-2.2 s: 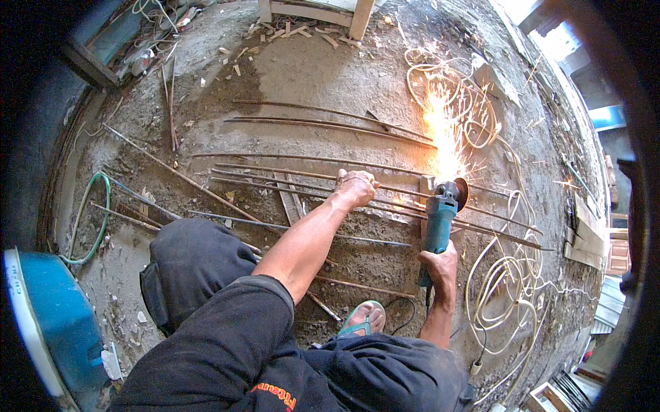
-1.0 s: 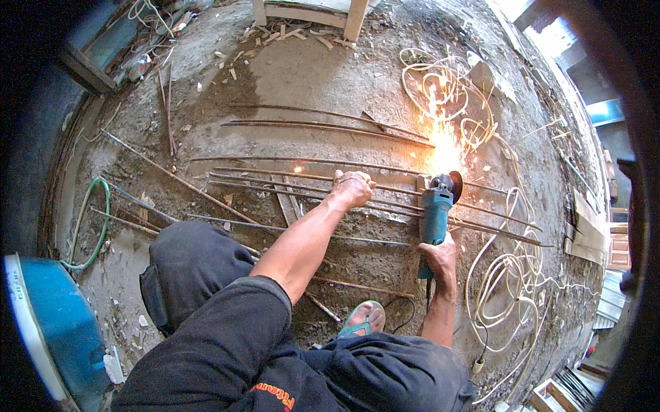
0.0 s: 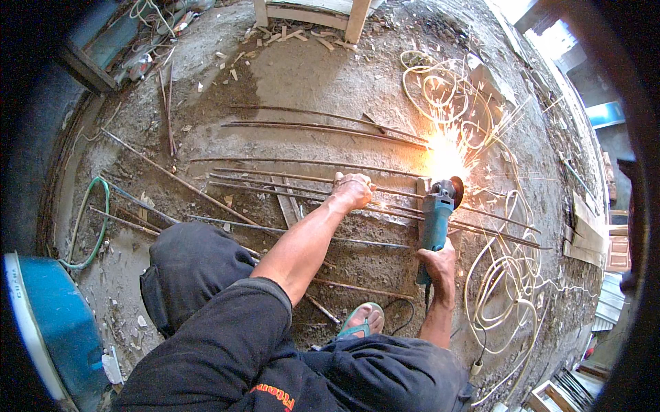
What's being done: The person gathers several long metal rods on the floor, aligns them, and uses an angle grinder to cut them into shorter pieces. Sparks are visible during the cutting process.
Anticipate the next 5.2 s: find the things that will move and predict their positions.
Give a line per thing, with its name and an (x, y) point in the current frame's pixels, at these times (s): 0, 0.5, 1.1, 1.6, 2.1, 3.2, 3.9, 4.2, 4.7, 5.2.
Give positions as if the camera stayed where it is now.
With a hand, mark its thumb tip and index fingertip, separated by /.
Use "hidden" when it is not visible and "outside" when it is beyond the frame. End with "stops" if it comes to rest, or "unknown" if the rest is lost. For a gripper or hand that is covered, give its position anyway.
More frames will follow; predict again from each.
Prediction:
teal angle grinder: (436, 220) (436, 219) (455, 228) (485, 267) (476, 268) (418, 214) (459, 245) (457, 247) (453, 243) (424, 209)
long rusty metal rod: (375, 188) (374, 189) (377, 188) (381, 187) (381, 187) (353, 171) (366, 165) stops
long rusty metal rod: (378, 204) (378, 204) (378, 204) (378, 204) (378, 204) (378, 204) (388, 205) (390, 202) (392, 193) (391, 192)
left hand: (371, 189)/(367, 191) (371, 188)/(369, 191) (371, 186)/(366, 189) (370, 180)/(360, 183) (369, 185)/(362, 186) (354, 174)/(347, 176) (365, 198)/(351, 197) (366, 197)/(354, 197) (367, 190)/(357, 189) (365, 188)/(356, 188)
right hand: (421, 252)/(433, 239) (420, 249)/(432, 236) (432, 258)/(448, 247) (456, 286)/(473, 276) (447, 290)/(457, 285) (405, 258)/(422, 241) (437, 274)/(452, 266) (434, 277)/(448, 270) (431, 273)/(446, 266) (411, 246)/(426, 237)

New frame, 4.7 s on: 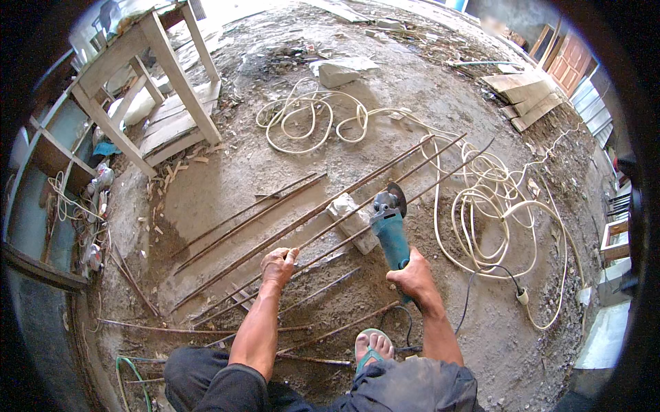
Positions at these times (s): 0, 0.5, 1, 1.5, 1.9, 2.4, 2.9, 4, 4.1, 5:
teal angle grinder: (391, 234) (347, 229) (349, 230) (351, 231) (355, 229) stops
right hand: (390, 273)/(403, 255) (359, 266)/(369, 247) (359, 265)/(369, 247) (359, 266)/(371, 247) (363, 263)/(372, 245) (364, 261)/(373, 242) (367, 263)/(375, 244) stops

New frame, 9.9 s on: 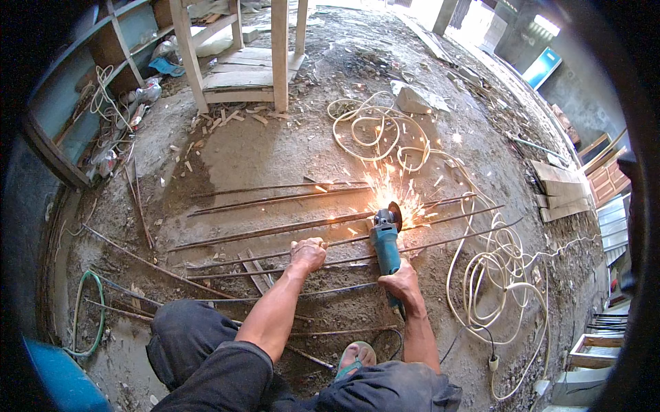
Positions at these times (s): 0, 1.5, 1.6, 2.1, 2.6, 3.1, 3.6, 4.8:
teal angle grinder: (387, 247) (386, 247) (386, 246) (387, 247) (388, 248) (422, 256) (478, 287) (447, 283)
long rusty metal rod: (342, 242) (342, 242) (342, 243) (343, 243) (343, 242) (344, 242) (335, 222) (322, 205)
left hand: (325, 245)/(322, 248) (326, 245)/(321, 248) (325, 245)/(322, 248) (326, 246)/(322, 249) (325, 246)/(321, 248) (326, 245)/(322, 247) (308, 231)/(305, 232) (330, 262)/(319, 264)
right hand: (382, 279)/(394, 267) (383, 278)/(394, 267) (383, 279)/(394, 268) (383, 279)/(395, 267) (382, 280)/(395, 267) (407, 290)/(419, 278) (453, 313)/(464, 304) (425, 312)/(437, 302)

